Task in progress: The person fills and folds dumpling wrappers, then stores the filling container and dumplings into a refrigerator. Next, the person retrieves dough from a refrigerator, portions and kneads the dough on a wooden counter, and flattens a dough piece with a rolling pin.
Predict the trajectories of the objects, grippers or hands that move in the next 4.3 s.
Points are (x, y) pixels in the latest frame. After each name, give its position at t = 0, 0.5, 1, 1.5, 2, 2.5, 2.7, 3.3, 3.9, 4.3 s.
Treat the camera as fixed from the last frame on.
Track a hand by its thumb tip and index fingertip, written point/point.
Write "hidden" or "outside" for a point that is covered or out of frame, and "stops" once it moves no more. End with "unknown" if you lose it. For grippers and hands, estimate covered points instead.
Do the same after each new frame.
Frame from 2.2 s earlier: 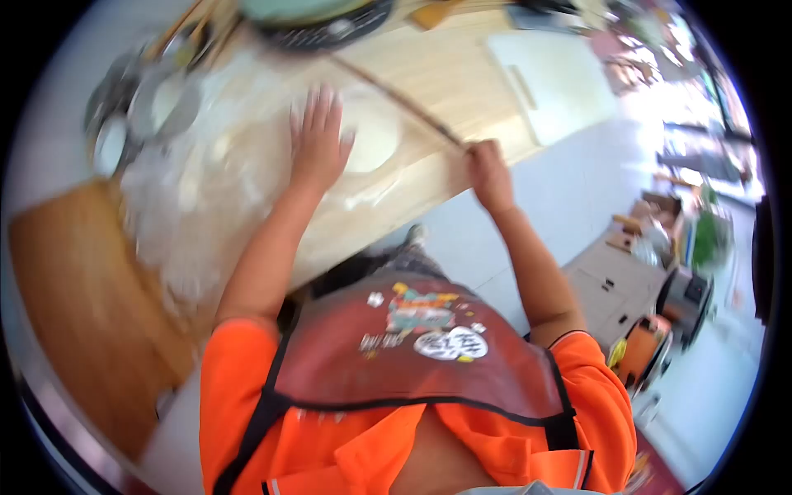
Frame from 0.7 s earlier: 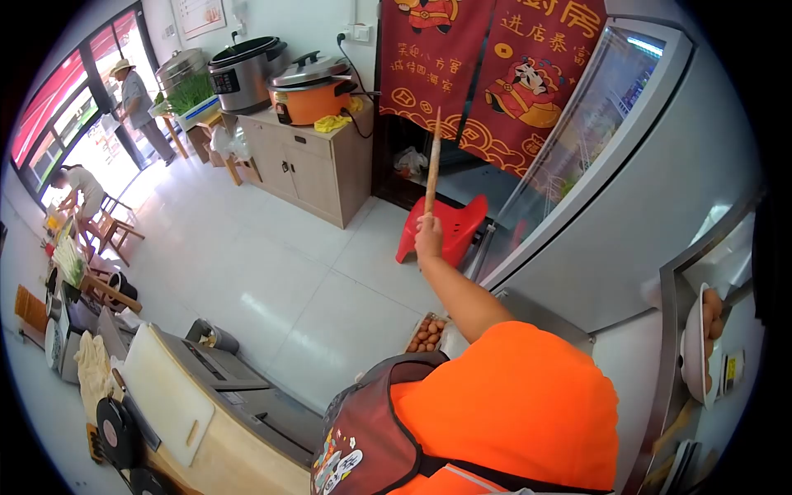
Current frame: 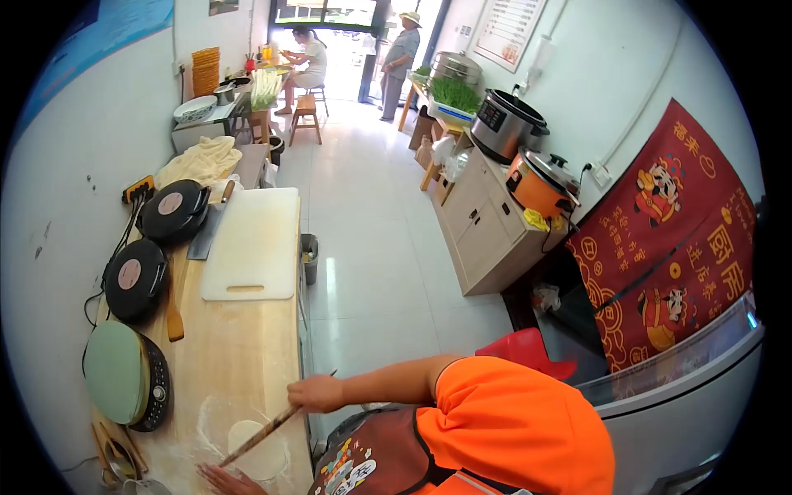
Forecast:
long tapered wooden rolling pin: (273, 423) (253, 442) (268, 452) (245, 416) (277, 428) (233, 374) (241, 359) (295, 382) (263, 404) (247, 379)
flat round dough sheet: (256, 449) (256, 449) (256, 449) (249, 451) (252, 450) (201, 415) (201, 415) (205, 410) (228, 413) (213, 388)
left hand: (239, 469)/(212, 465) (230, 462)/(204, 458) (257, 473)/(230, 473) (271, 474)/(261, 467) (292, 465)/(277, 460) (246, 453)/(223, 440) (224, 441)/(212, 433) (213, 422)/(207, 420) (286, 440)/(274, 429) (223, 458)/(196, 461)
right hand: (304, 413)/(299, 403) (273, 413)/(251, 394) (290, 423)/(264, 410) (277, 374)/(271, 369) (310, 408)/(314, 405) (278, 359)/(287, 371) (291, 355)/(298, 367) (339, 371)/(342, 372) (302, 389)/(311, 397) (297, 374)/(306, 384)

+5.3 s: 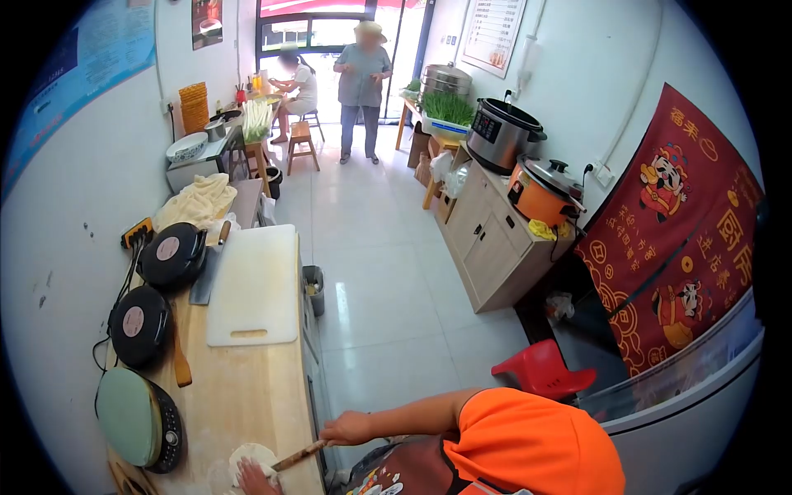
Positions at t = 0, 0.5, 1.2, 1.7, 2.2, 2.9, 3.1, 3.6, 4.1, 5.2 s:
long tapered wooden rolling pin: (298, 457) (301, 466) (285, 451) outside (263, 440) (302, 484) (280, 440) (271, 487) (290, 445) (281, 456)
flat round dough sheet: (252, 463) (258, 472) (260, 462) (246, 477) (240, 449) (264, 489) (235, 444) (275, 449) (275, 449) (237, 469)
left hand: (278, 478)/(254, 465) (276, 488)/(251, 481) (240, 432)/(217, 419) outside (258, 473)/(236, 464) (283, 490)/(259, 480) (258, 418)/(235, 402) (277, 492)/(256, 482) (275, 467)/(250, 453) (258, 440)/(232, 427)
right hand: (331, 446)/(327, 440) (329, 439)/(317, 436) (339, 435)/(322, 430) (318, 475)/(298, 477) (297, 417)/(292, 422) (340, 461)/(320, 462) (342, 431)/(320, 425) (325, 473)/(303, 470) (376, 356)/(373, 348) (335, 439)/(311, 436)

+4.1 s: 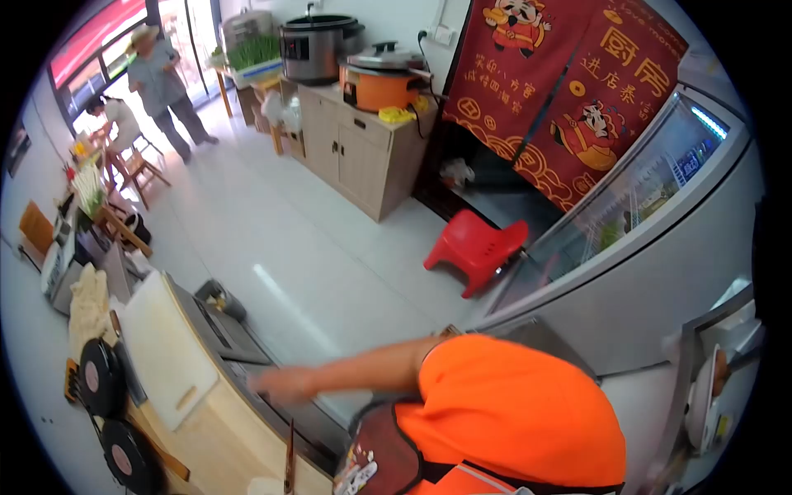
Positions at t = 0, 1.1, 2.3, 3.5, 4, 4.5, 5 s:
long tapered wooden rolling pin: (290, 468) (288, 485) (277, 473) (235, 455) (246, 457) (256, 463) (256, 479)
flat round dough sheet: (265, 488) outside (261, 491) (251, 488) (246, 484) (245, 494) outside
left hand: (293, 494)/outside (264, 483)/(238, 488) outside outside (211, 487)/(211, 486) (263, 486)/(257, 488) (266, 492)/outside
right hand: (287, 348)/(281, 340) (313, 441)/(295, 451) (292, 433)/(278, 442) (262, 422)/(258, 420) (272, 422)/(261, 421) (278, 431)/(277, 428) (276, 443)/(291, 450)

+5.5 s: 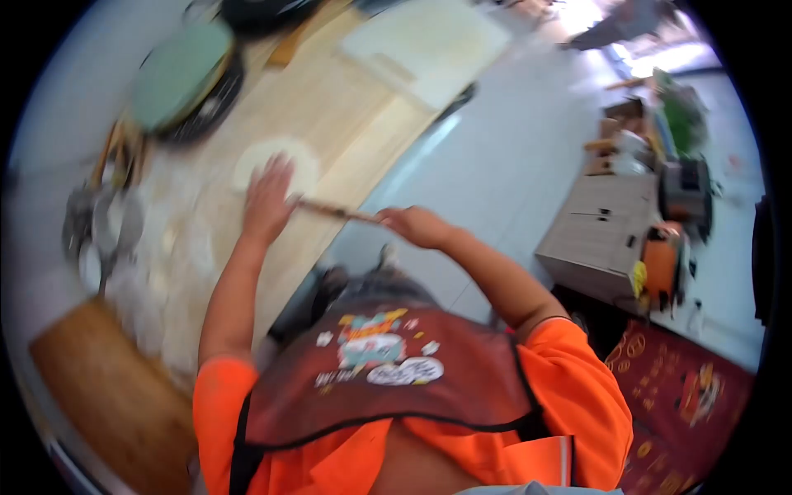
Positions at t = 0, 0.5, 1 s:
long tapered wooden rolling pin: (319, 208) (303, 189) (300, 166)
left hand: (293, 197)/(286, 164) (248, 202)/(232, 190) (262, 199)/(252, 204)
right hand: (384, 227)/(379, 221) (380, 195)/(365, 181) (378, 143)/(357, 137)

